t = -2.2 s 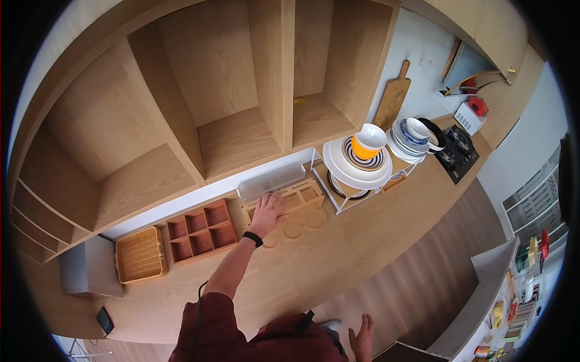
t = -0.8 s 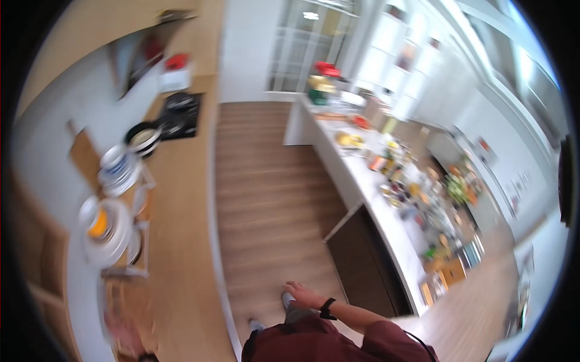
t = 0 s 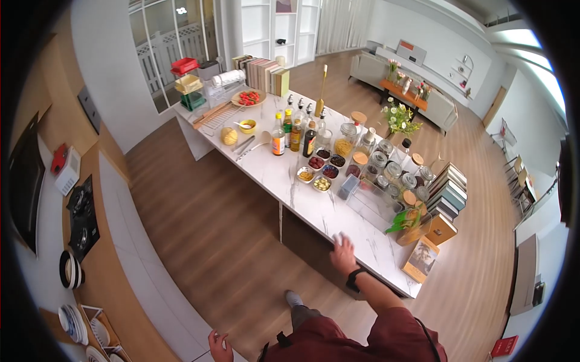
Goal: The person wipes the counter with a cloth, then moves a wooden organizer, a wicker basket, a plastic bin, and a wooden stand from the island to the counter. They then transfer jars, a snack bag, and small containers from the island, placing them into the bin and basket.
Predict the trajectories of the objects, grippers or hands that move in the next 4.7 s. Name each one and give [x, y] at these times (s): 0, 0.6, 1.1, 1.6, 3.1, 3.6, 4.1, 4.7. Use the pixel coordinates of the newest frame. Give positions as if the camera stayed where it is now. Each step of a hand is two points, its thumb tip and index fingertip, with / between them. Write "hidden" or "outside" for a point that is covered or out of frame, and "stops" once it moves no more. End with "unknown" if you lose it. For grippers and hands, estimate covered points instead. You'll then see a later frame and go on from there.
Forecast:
clear plastic bin: [372, 205] [369, 205] [365, 214] [297, 252] [244, 293] outside hidden hidden
small container with gray lid: [349, 186] [349, 186] [349, 186] [349, 186] [317, 213] [279, 358] outside outside
left hand: [225, 341]/[223, 335] [240, 314]/[238, 308] [247, 312]/[248, 306] [277, 290]/[277, 275] [260, 322]/[260, 317] outside outside unknown
right hand: [332, 254]/[336, 236] [372, 217]/[371, 217] [363, 233]/[361, 232] [308, 274]/[303, 270] [327, 222]/[320, 207] [287, 354]/[267, 351] outside outside

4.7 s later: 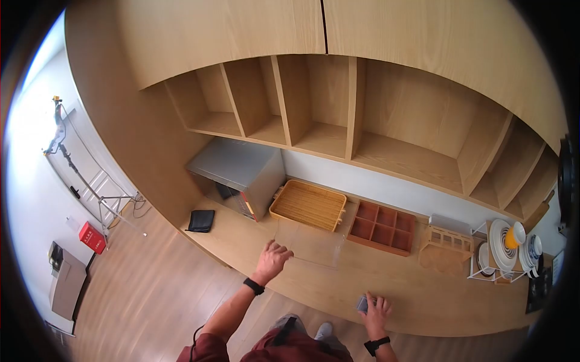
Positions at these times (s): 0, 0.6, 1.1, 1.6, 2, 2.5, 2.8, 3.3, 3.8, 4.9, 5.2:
clear plastic bin: [308, 244] [296, 190] [297, 182] [298, 181] [300, 184] [298, 180] [300, 174] [300, 174] [300, 174] hidden hidden
small container with gray lid: [364, 304] [344, 291] [343, 285] [344, 284] [344, 285] [344, 286] [315, 261] [297, 183] [290, 175] hidden hidden
left hand: [287, 256]/[291, 255] [292, 200]/[295, 200] [292, 197]/[294, 196] [291, 199]/[294, 196] [290, 198]/[294, 194] [293, 200]/[297, 189] [307, 269]/[324, 249] [294, 199]/[291, 182] [295, 186]/[283, 171] [326, 300]/[330, 303] [347, 332]/[348, 336]
right hand: [360, 314]/[369, 295] [340, 303]/[356, 287] [339, 301]/[356, 284] [339, 301]/[357, 284] [346, 302]/[358, 283] [349, 300]/[359, 284] [317, 282]/[331, 265] [324, 297]/[341, 282] [322, 324]/[342, 312] [332, 350]/[344, 346] outside

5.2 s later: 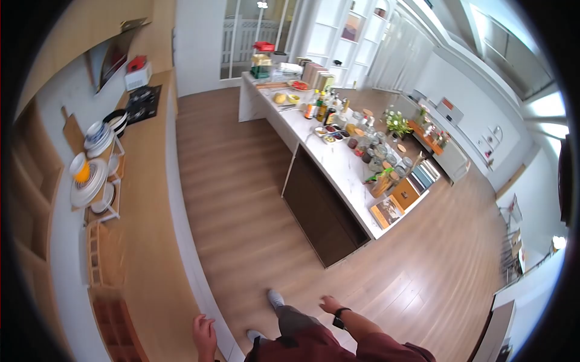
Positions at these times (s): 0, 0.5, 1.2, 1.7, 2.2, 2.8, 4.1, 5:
left hand: [211, 326]/[213, 323] [275, 258]/[278, 254] [329, 178]/[331, 178] [366, 173]/[368, 174] [383, 164]/[387, 159] [389, 172]/[385, 174] [384, 171]/[392, 165] [381, 164]/[387, 155]
right hand: [317, 306]/[319, 300] [330, 280]/[330, 277] [376, 200]/[378, 197] [391, 172]/[403, 167] [394, 169]/[404, 164] [393, 173]/[398, 169] [388, 179]/[392, 178] [386, 158]/[391, 155]

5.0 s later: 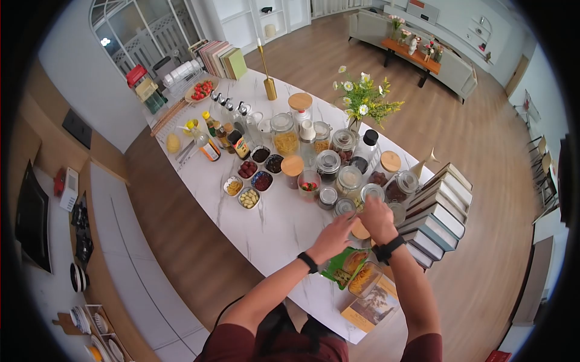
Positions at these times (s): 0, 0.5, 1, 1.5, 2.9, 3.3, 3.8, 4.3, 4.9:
glass jar with wooden lid: [293, 170] [293, 170] [297, 169] [256, 212] outside outside hidden hidden hidden
clear jar of colorful candies: [309, 185] [308, 180] [295, 216] [293, 218] outside outside hidden hidden hidden
left hand: [347, 242]/[357, 219] [271, 214]/[268, 189] [296, 180]/[303, 155] [255, 224]/[254, 201] outside unknown
right hand: [357, 218]/[367, 203] [300, 195]/[306, 167] [287, 223]/[294, 201] [290, 223]/[293, 203] outside unknown

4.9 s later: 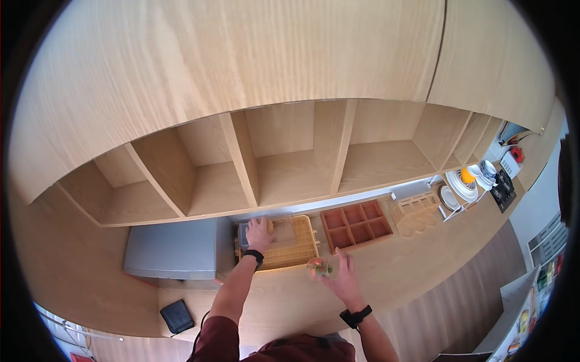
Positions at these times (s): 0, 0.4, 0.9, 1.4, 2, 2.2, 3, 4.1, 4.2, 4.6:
clear jar of colorful candies: [321, 269] [302, 234] [282, 227] [284, 230] stops
left hand: [272, 238]/[266, 216] [271, 238]/[259, 215] [255, 307]/[251, 293] [249, 324]/[240, 309] [284, 323]/[289, 315] [318, 334]/[327, 329] outside unknown
right hand: [317, 275]/[339, 250] [297, 240]/[309, 213] [281, 236]/[277, 212] [278, 238]/[283, 213] [371, 330]/[374, 320] outside/[395, 357] outside unknown

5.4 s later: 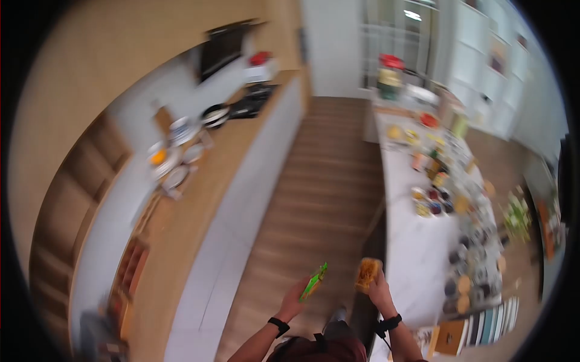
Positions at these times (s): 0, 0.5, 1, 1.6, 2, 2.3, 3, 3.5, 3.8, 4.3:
tall clear spaghetti container: [368, 274] [224, 306] [139, 301] [104, 290] stops
green snack bag: [314, 281] [204, 350] [168, 350] [141, 353] [134, 353] [129, 349] [111, 322] [111, 320] [92, 310] [91, 295]
left hand: [303, 296]/[309, 278] [210, 361]/[198, 350] [173, 359]/[164, 353] [145, 360]/[138, 353] [136, 360]/[130, 354] [131, 356]/[125, 349] [116, 331]/[112, 324] [109, 325]/[103, 318] [91, 318]/[87, 315] [91, 302]/[86, 297]
right hand: [372, 280]/[379, 266] [225, 312]/[221, 301] [138, 303]/[136, 296] [104, 289]/[106, 289] [105, 287]/[109, 286] [102, 285]/[109, 286] [112, 324]/[106, 311] [117, 325]/[111, 313] [116, 317]/[110, 305] [133, 315]/[129, 306]

